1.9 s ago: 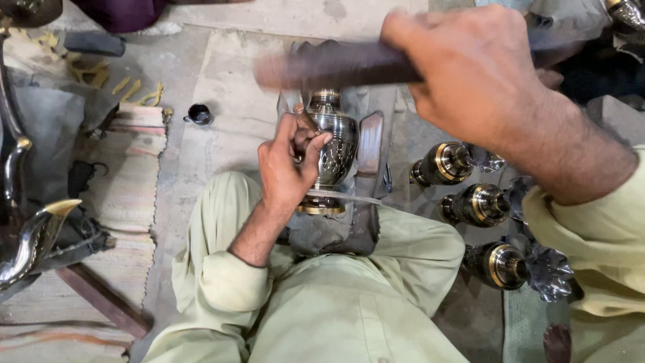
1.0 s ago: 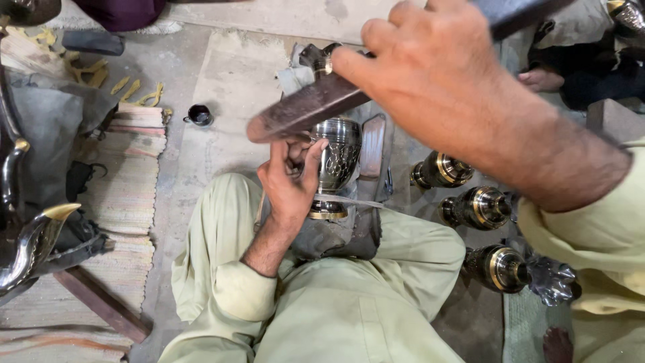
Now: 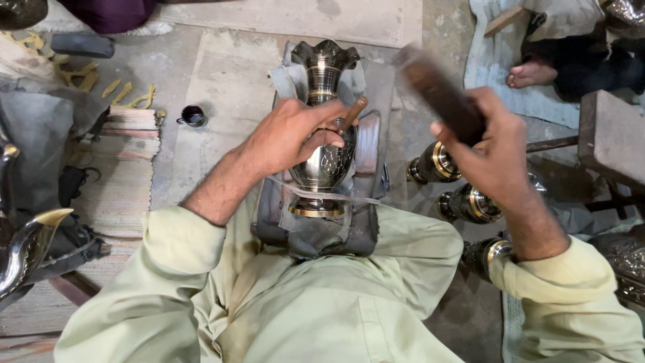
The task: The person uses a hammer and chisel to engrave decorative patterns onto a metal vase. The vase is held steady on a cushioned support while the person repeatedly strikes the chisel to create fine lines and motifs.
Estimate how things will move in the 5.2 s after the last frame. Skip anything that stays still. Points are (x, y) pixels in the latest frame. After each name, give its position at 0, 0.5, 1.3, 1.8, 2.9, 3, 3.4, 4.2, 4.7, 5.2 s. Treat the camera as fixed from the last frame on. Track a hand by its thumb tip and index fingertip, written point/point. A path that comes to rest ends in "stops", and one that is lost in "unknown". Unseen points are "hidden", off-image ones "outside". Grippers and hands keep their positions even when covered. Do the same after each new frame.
dark wooden mallet stick: (459, 113) (471, 107) (410, 58) (357, 75) (466, 133) (457, 114) (433, 84) (436, 102) (427, 151) (457, 151)
small brown-handled chisel: (349, 119) (343, 120) (293, 139) (291, 149) (338, 122) (334, 118) (332, 121) (272, 117) (346, 125) (362, 142)
left hand: (342, 140)/(345, 112) (332, 139)/(335, 118) (315, 139)/(297, 137) (312, 150)/(296, 149) (317, 137)/(338, 125) (318, 137)/(330, 120) (324, 143)/(328, 119) (297, 130)/(288, 114) (338, 151)/(341, 122) (340, 155)/(346, 142)
right hand: (433, 121)/(456, 102) (454, 115)/(462, 87) (378, 72)/(348, 49) (368, 87)/(331, 56) (457, 141)/(453, 109) (453, 130)/(453, 96) (427, 104)/(423, 70) (423, 119)/(402, 90) (413, 167)/(426, 140) (448, 160)/(460, 134)

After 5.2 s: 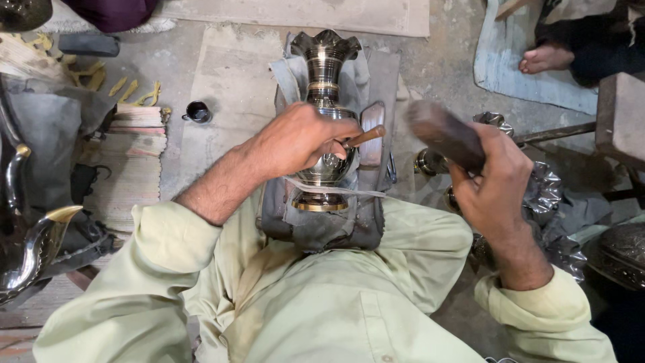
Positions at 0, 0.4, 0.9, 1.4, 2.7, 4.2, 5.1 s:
dark wooden mallet stick: (462, 146) (485, 168) (502, 150) (466, 99) (458, 106) (477, 124) (437, 97)
small brown-handled chisel: (363, 138) (363, 159) (345, 132) (319, 128) (325, 130) (322, 133) (308, 134)
left hand: (341, 151)/(347, 138) (328, 159)/(357, 146) (319, 143)/(337, 133) (324, 143)/(315, 130) (324, 144)/(322, 123) (311, 149)/(324, 121) (319, 149)/(309, 143)
right hand: (452, 155)/(465, 130) (461, 170)/(483, 151) (463, 146)/(490, 136) (448, 115)/(429, 80) (458, 115)/(450, 78) (450, 127)/(470, 93) (434, 118)/(419, 83)

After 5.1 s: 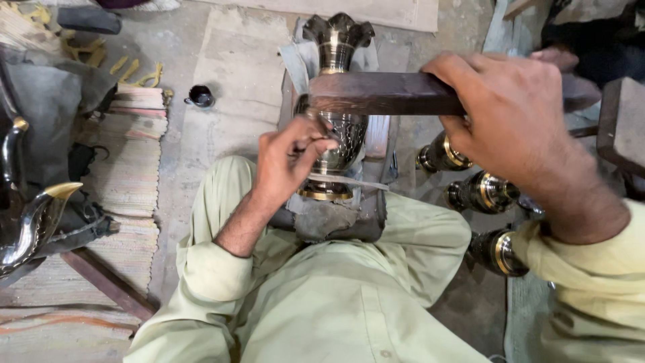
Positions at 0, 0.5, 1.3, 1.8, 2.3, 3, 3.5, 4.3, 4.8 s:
dark wooden mallet stick: (453, 94) (467, 121) (455, 162) (440, 120) (451, 134) (458, 182) (447, 164) (458, 131) (469, 143)
small brown-handled chisel: (319, 128) (353, 138) (327, 139) (299, 169) (330, 166) (374, 161) (338, 137) (321, 149) (349, 149)
left hand: (328, 144)/(319, 138) (332, 152)/(348, 134) (330, 153)/(333, 135) (318, 155)/(320, 149) (324, 156)/(337, 138) (351, 161)/(368, 155) (334, 151)/(339, 126) (328, 152)/(324, 142) (343, 155)/(352, 142)
right hand: (449, 116)/(436, 79) (468, 133)/(466, 99) (464, 181)/(464, 148) (444, 133)/(422, 102) (452, 141)/(445, 110) (461, 196)/(467, 171) (451, 178)/(457, 149) (449, 111)/(452, 92) (469, 154)/(464, 125)

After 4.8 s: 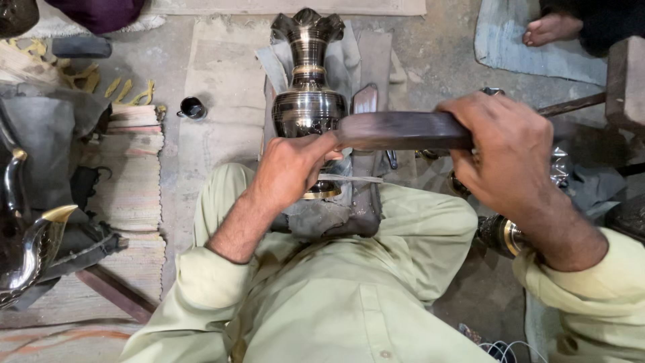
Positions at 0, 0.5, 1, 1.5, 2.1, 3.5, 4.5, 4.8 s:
dark wooden mallet stick: (453, 131) (489, 146) (445, 143) (435, 140) (474, 121) (441, 159) (351, 190) (349, 185)
small brown-handled chisel: (335, 147) (364, 143) (320, 139) (313, 157) hidden (352, 143) (289, 171) (293, 169)
left hand: (329, 153)/(337, 140) (323, 153)/(354, 137) (316, 150)/(319, 128) (310, 162)/(313, 149) (319, 162)/(325, 152) (326, 159)/(349, 139) (313, 187)/(308, 172) (309, 185)/(307, 170)
right hand: (456, 142)/(446, 113) (462, 155)/(480, 131) (445, 157)/(453, 129) (423, 120)/(426, 96) (451, 123)/(429, 107) (452, 183)/(454, 148) (342, 202)/(356, 194) (337, 208)/(353, 197)

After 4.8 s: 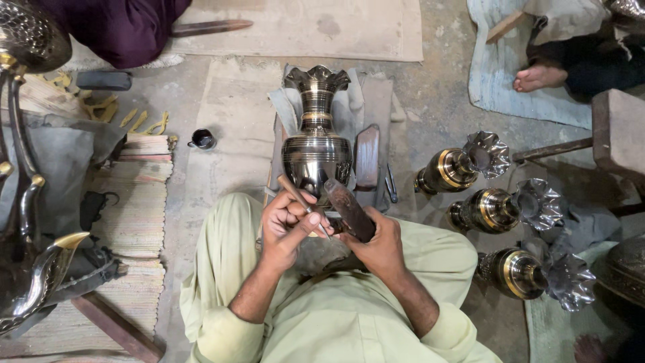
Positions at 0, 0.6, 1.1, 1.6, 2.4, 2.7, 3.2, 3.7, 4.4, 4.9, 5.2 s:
dark wooden mallet stick: (353, 214) (404, 219) (450, 164) (441, 157) (463, 157) (496, 140) (398, 225) (404, 211) (380, 132) (441, 147) (447, 141)
small brown-handled chisel: (300, 199) (328, 122) (364, 133) (367, 140) (364, 146) (360, 142) (259, 166) (284, 166) (294, 173) (337, 157) (326, 153)
left hand: (316, 214)/(313, 200) (324, 155)/(327, 130) (347, 155)/(359, 128) (339, 153)/(360, 136) (347, 162)/(360, 141) (342, 160)/(349, 142) (280, 185)/(272, 164) (304, 176)/(289, 171) (308, 174)/(294, 170) (325, 174)/(333, 149) (328, 172)/(325, 153)
right hand: (341, 236)/(356, 225) (389, 220)/(382, 201) (423, 178)/(438, 159) (435, 177)/(447, 158) (442, 166)/(460, 152) (449, 163)/(470, 150) (379, 235)/(382, 222) (393, 226)/(389, 205) (384, 141)/(353, 112) (446, 160)/(443, 127) (440, 158)/(430, 123)

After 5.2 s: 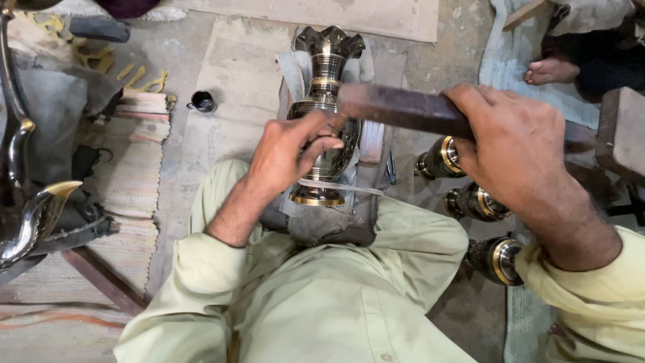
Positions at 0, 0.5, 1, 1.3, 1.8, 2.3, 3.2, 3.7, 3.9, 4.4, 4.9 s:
dark wooden mallet stick: (464, 117) (412, 107) (457, 104) (486, 113) (466, 133) (451, 178) (412, 178) (470, 166) (445, 155) (452, 112) (412, 45)
small brown-handled chisel: (336, 123) (309, 141) (330, 127) (334, 118) (360, 132) (372, 149) (328, 105) (364, 138) (362, 139) (341, 128) (313, 121)
left hand: (337, 144)/(335, 123) (322, 143)/(304, 146) (331, 139)/(324, 123) (336, 139)/(329, 116) (324, 148)/(352, 130) (349, 157)/(366, 143) (329, 132)/(327, 106) (345, 154)/(352, 135) (333, 148)/(351, 136) (332, 144)/(343, 119) (325, 137)/(313, 112)
right hand: (454, 135)/(449, 96) (419, 108)/(411, 83) (457, 123)/(444, 87) (465, 132)/(463, 96) (461, 151)/(474, 122) (446, 182)/(466, 166) (400, 210)/(404, 187) (439, 169)/(459, 147) (453, 167)/(463, 137) (455, 127)/(462, 95) (429, 77)/(424, 38)

